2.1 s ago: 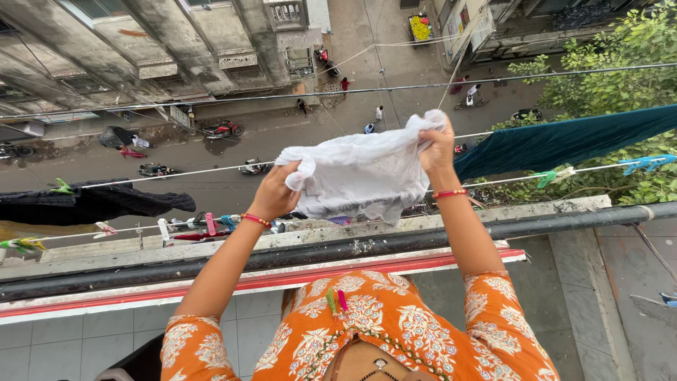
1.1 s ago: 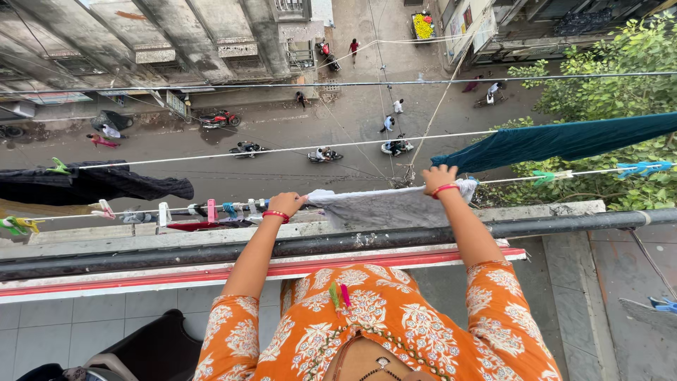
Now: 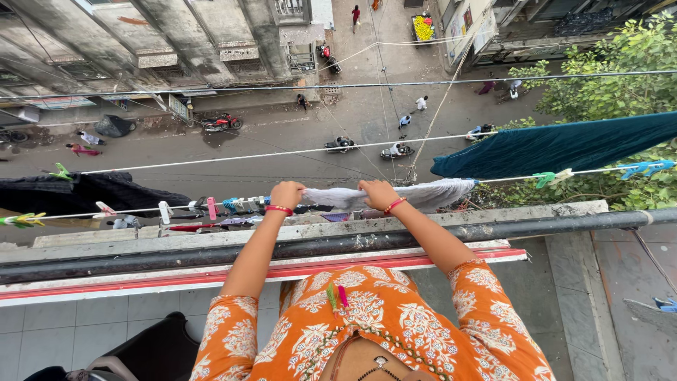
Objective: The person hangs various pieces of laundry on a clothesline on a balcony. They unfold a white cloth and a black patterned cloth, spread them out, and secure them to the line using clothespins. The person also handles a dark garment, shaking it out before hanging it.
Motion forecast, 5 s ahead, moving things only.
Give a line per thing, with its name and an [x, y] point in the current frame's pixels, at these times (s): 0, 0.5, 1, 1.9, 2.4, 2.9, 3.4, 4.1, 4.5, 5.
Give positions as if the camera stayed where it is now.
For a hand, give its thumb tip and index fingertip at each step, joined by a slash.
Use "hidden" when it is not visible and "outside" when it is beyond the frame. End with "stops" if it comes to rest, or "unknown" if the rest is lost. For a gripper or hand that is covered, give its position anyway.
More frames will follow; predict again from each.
white cloth: [389, 197] [370, 197] [379, 197] [377, 199] [378, 203] [382, 201] [378, 204] [355, 207] [359, 199] [362, 201]
left hand: [305, 191]/[305, 189] [320, 215]/[304, 210] [325, 190]/[332, 194] [332, 190]/[331, 188] [330, 202]/[335, 206] [342, 201]/[342, 204] [332, 200]/[326, 203] [287, 195]/[272, 196] [288, 208]/[267, 195] [303, 217]/[295, 206]
right hand: [364, 201]/[360, 190] [371, 191]/[371, 190] [387, 185]/[390, 181] [410, 198]/[413, 189] [408, 195]/[415, 187] [413, 184]/[413, 183] [420, 180]/[418, 173] [393, 197]/[398, 179] [432, 184]/[438, 180] [383, 195]/[377, 183]

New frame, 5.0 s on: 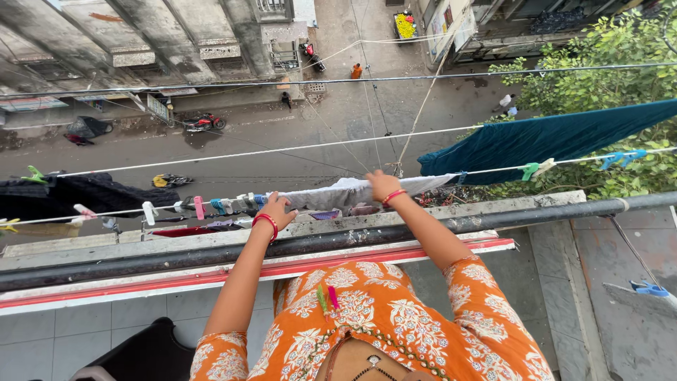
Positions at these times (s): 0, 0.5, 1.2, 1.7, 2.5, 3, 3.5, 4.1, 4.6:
white cloth: [354, 194] [341, 198] [284, 197] [293, 206] [293, 206] [293, 206] [293, 206] hidden hidden
blue clothespin: hidden [259, 194] [265, 195] [274, 187] [291, 178] [306, 197] [306, 197] hidden hidden
white clothespin: hidden hidden [218, 229] [218, 228] [215, 228] [221, 238] [289, 326] hidden hidden
left hand: [295, 212]/[287, 202] [292, 206]/[285, 200] [220, 221]/[216, 214] [218, 221]/[212, 212] [212, 217]/[209, 211] [219, 229]/[213, 221] [289, 325]/[291, 327] outside outside
right hand: [375, 189]/[368, 177] [316, 190]/[319, 190] [255, 188]/[269, 191] [277, 188]/[272, 173] [303, 172]/[300, 168] [315, 198]/[296, 165] [231, 265]/[216, 251] outside outside

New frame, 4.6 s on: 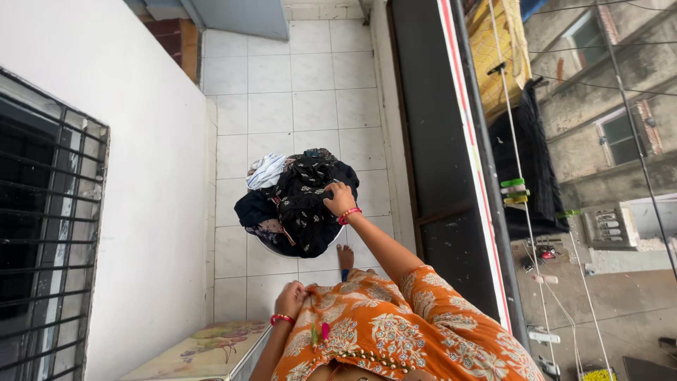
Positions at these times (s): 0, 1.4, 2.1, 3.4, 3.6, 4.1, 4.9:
black patterned cloth: [312, 201] [356, 195] [456, 245] [405, 164] [363, 126] [301, 154] [260, 161]
dark navy trousers: [257, 208] [257, 208] [257, 208] [316, 190] [310, 202] [279, 220] [107, 257]
left hand: [308, 286]/[304, 288] [287, 212]/[280, 197] [338, 227]/[349, 210] [279, 218]/[279, 204] [280, 234]/[283, 221] [268, 246]/[270, 233] [41, 320]/[48, 280]
right hand: [322, 201]/[325, 187] [407, 192]/[407, 182] [502, 241]/[490, 249] [447, 150]/[432, 151] [379, 106]/[371, 106] [276, 167]/[248, 146] [262, 122]/[254, 113]

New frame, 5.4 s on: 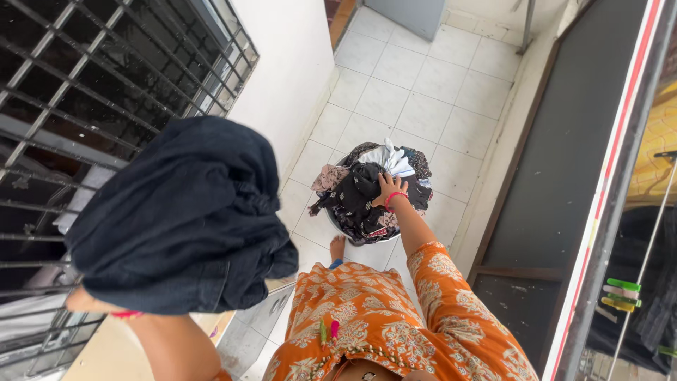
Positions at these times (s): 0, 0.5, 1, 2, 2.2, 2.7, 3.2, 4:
black patterned cloth: [360, 196] [322, 181] [322, 181] [322, 181] [322, 181] [322, 181] [322, 181] hidden
dark navy trousers: [185, 217] [326, 142] [553, 102] [461, 98] [445, 94] [447, 97] outside [477, 17]
left hand: [111, 292]/[112, 238] [249, 179]/[263, 113] [488, 47]/[521, 7] [436, 72]/[449, 51] [416, 54]/[425, 36] [403, 55]/[393, 67] [449, 28]/[466, 6] outside
right hand: [371, 207]/[378, 170] [446, 197]/[465, 170] [638, 181]/[661, 149] [489, 108]/[501, 103] [500, 93]/[506, 88] [511, 92]/[518, 77] [574, 8]/outside outside

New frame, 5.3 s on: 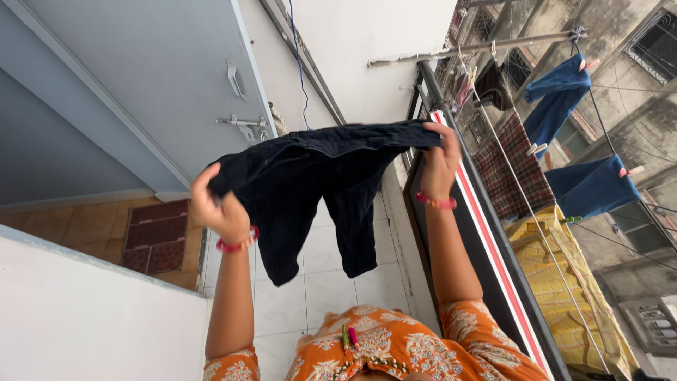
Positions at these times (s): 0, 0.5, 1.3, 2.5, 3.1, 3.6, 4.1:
dark navy trousers: [317, 180] [367, 219] outside outside outside outside outside
left hand: [223, 184]/[217, 175] [335, 194]/[322, 189] outside outside outside outside outside
right hand: [433, 151]/[428, 133] [428, 243]/[435, 223] [642, 269]/[673, 252] outside outside outside outside

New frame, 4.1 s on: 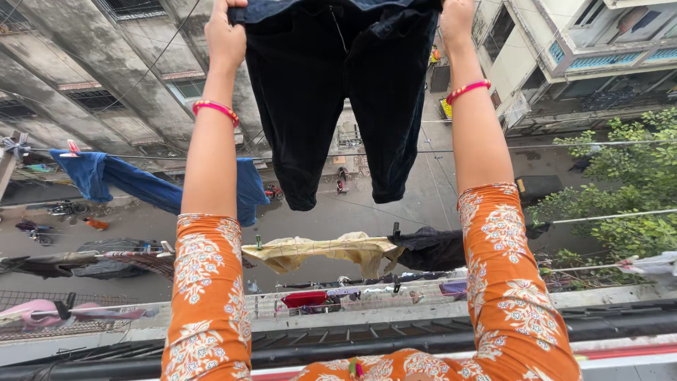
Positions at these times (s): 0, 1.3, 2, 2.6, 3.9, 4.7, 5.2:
dark navy trousers: [341, 79] [363, 235] [343, 232] [345, 204] [366, 223] [365, 216] [352, 224]
black clothespin: hidden [430, 338] hidden hidden [445, 317] [290, 198] [296, 174]
left hand: [235, 26]/[239, 6] [312, 228]/[287, 208] [318, 286]/[309, 280] [296, 186]/[292, 181] [295, 202]/[292, 195] [294, 206]/[291, 202] [299, 203]/[295, 194]
right hand: [446, 10]/outside [405, 203]/[409, 194] [339, 265]/[341, 246] [337, 179]/[336, 175] [444, 334]/[439, 316] [298, 206]/[303, 198] [367, 243]/[376, 214]

